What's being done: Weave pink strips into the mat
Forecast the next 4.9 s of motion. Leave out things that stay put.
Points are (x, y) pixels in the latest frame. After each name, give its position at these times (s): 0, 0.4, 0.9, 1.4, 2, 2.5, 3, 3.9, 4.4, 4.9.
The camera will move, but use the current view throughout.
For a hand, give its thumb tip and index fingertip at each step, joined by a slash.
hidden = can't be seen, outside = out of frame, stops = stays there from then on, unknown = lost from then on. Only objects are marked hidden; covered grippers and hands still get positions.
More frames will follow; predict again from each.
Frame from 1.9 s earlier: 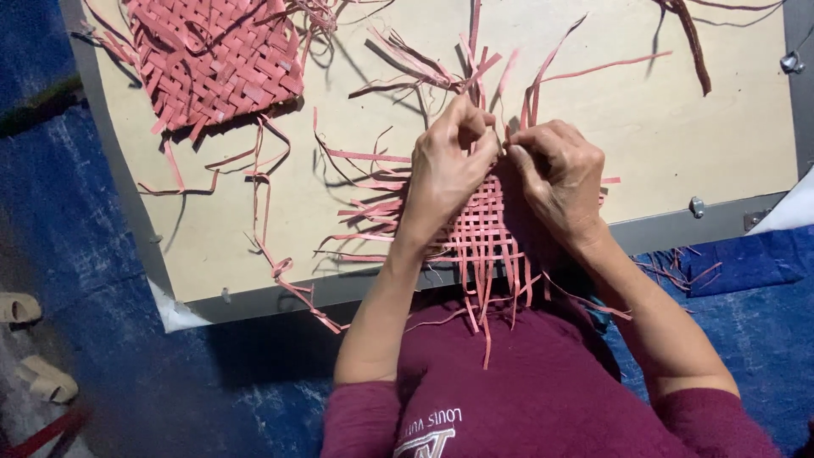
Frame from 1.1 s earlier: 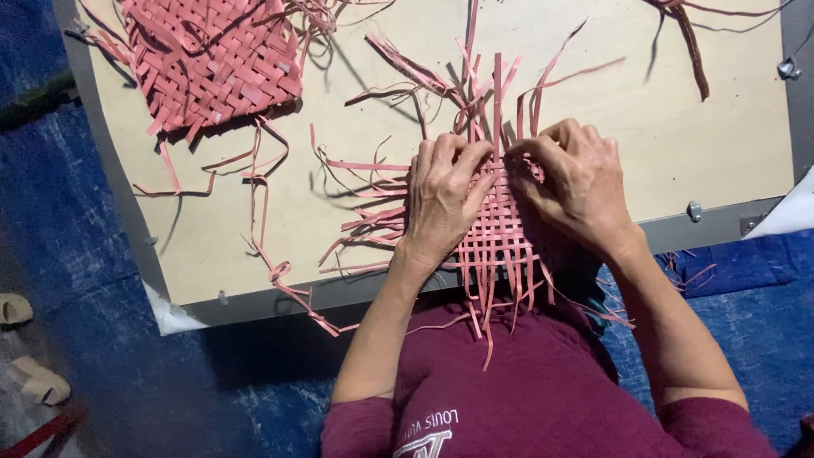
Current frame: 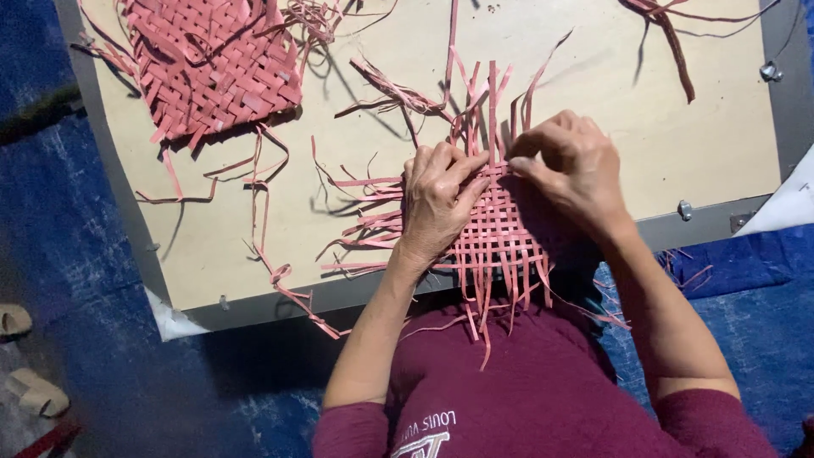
partly woven pink mat with loose strip ends: (493, 216) (493, 216) (497, 205) (504, 200) (502, 202) stops
left hand: (490, 179)/(485, 159) (487, 175)/(485, 140) (495, 188)/(503, 159) (537, 210)/(519, 170) (539, 225)/(523, 168) (530, 222)/(517, 176) (528, 228)/(513, 177) (521, 228)/(501, 174) (524, 229)/(501, 174) (527, 237)/(507, 179)
right hand: (523, 164)/(526, 148) (516, 150)/(525, 143) (541, 135)/(546, 115) (533, 175)/(543, 148) (534, 177)/(542, 150) stops

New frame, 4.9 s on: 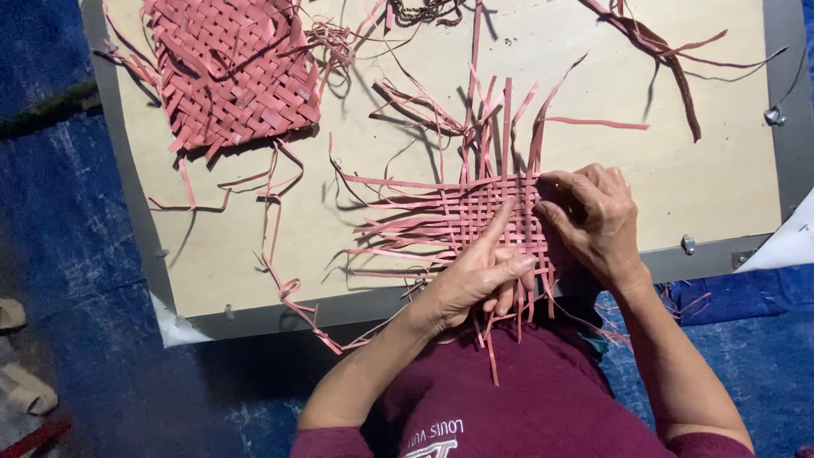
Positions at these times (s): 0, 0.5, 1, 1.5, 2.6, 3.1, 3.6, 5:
left hand: (532, 260)/(512, 199) (531, 256)/(508, 199) (531, 263)/(512, 195) (528, 259)/(492, 192) (529, 255)/(500, 189) (531, 259)/(503, 188) (500, 221)/(491, 170) (448, 104)/(430, 86)
right hand: (539, 201)/(547, 177) (541, 202)/(547, 178) (540, 201)/(547, 176) (541, 201)/(547, 176) (538, 201)/(546, 177) (541, 201)/(548, 178) (543, 203)/(550, 180) (507, 191)/(498, 171)

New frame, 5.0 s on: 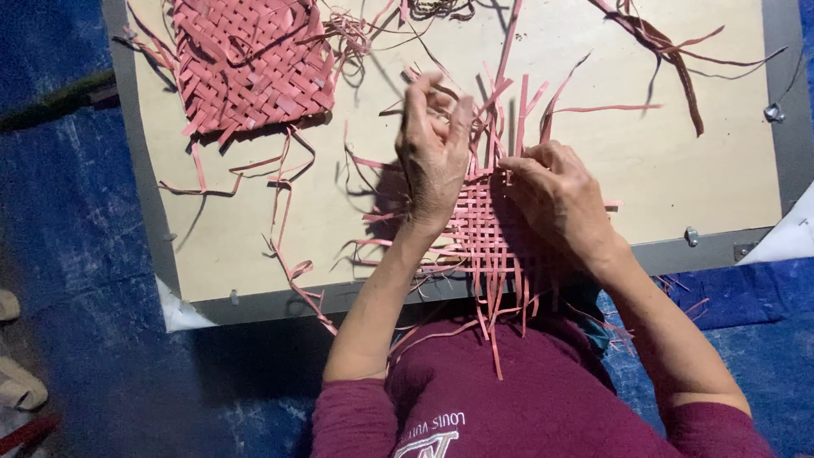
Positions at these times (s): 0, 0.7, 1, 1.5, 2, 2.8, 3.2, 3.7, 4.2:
left hand: (461, 96)/(445, 79) (447, 37)/(462, 2) unknown
right hand: (514, 186)/(505, 165) (508, 197)/(503, 173) (511, 198)/(501, 177) (518, 191)/(512, 180) (509, 193)/(506, 173) (507, 180)/(512, 170) (502, 175)/(505, 164) (507, 173)/(517, 161) (512, 182)/(516, 158)

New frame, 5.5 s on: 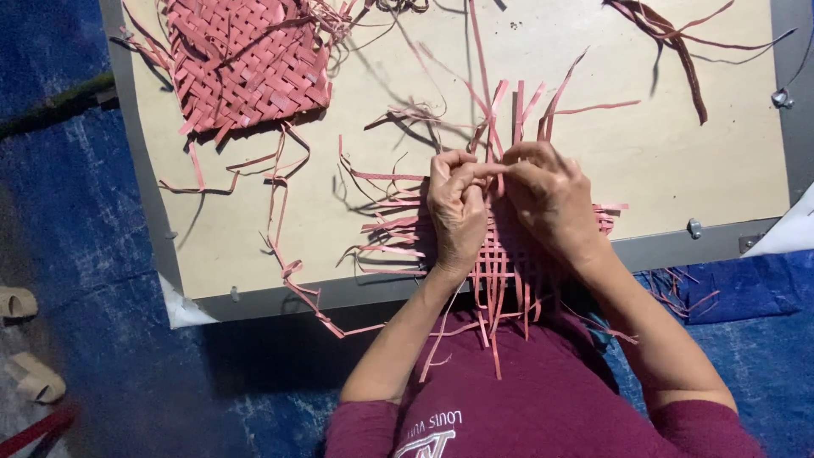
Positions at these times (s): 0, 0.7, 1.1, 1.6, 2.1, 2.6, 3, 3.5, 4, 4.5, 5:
left hand: (471, 192)/(498, 171) (494, 184)/(503, 160) (508, 191)/(507, 183) (511, 195)/(510, 163) (458, 156)/(492, 131) (458, 168)/(471, 156) (470, 133)/(467, 123) (466, 147)/(466, 143) (462, 165)/(452, 143) (496, 195)/(493, 170) (501, 198)/(498, 176)
right hand: (507, 179)/(503, 180) (534, 206)/(534, 172) (532, 202)/(533, 173) (535, 206)/(539, 176) (534, 205)/(536, 178) (532, 207)/(534, 178) (506, 192)/(500, 183) (496, 175)/(496, 172) (495, 182)/(492, 181) (533, 206)/(522, 169) (527, 211)/(526, 178)

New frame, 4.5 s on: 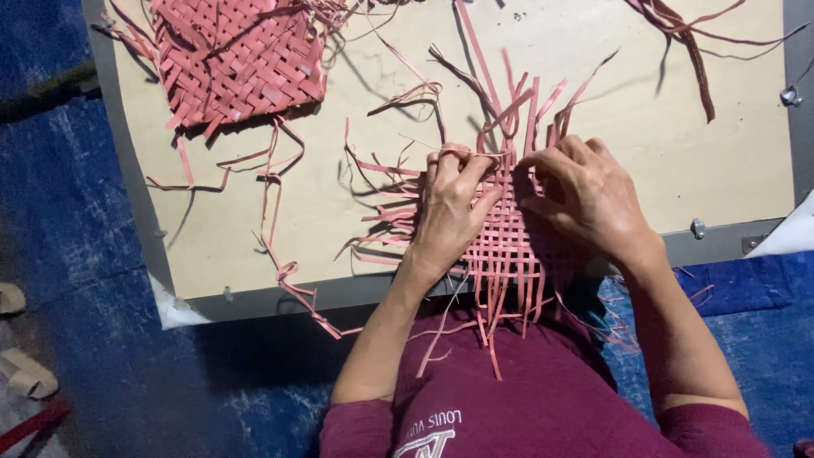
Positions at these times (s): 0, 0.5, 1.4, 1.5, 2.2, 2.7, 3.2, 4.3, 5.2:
left hand: (497, 191)/(494, 166) (503, 195)/(499, 172) (451, 180)/(443, 136) (449, 227)/(433, 175) (454, 244)/(443, 189) (462, 227)/(453, 178) (470, 214)/(461, 169) (462, 220)/(454, 176) (467, 222)/(452, 165)

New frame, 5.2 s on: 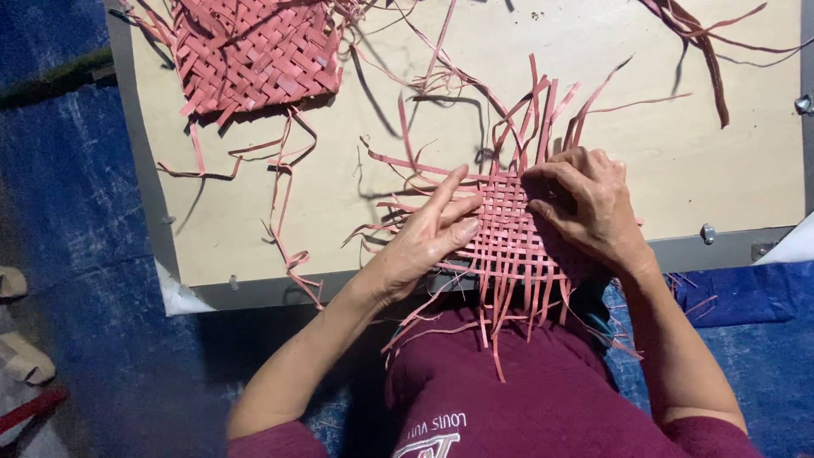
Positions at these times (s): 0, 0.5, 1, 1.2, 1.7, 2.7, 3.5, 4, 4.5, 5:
partly woven pink mat with loose strip ends: (519, 228) (522, 226) (528, 226) (534, 223) (532, 222) (540, 219) stops
left hand: (480, 224)/(465, 167) (491, 247)/(475, 182) (466, 181)/(475, 158) (481, 169)/(480, 161) (481, 163)/(480, 161) (480, 161)/(484, 159) (477, 284)/(489, 263) (486, 288)/(492, 276) (462, 333)/(471, 329) (455, 360)/(461, 356)
right hand: (531, 206)/(529, 173) (528, 195)/(527, 167) (571, 164)/(566, 153) (591, 151)/(585, 144) (535, 151)/(519, 126) (804, 126)/(781, 142) (514, 216)/(494, 190) (498, 226)/(488, 189) stops

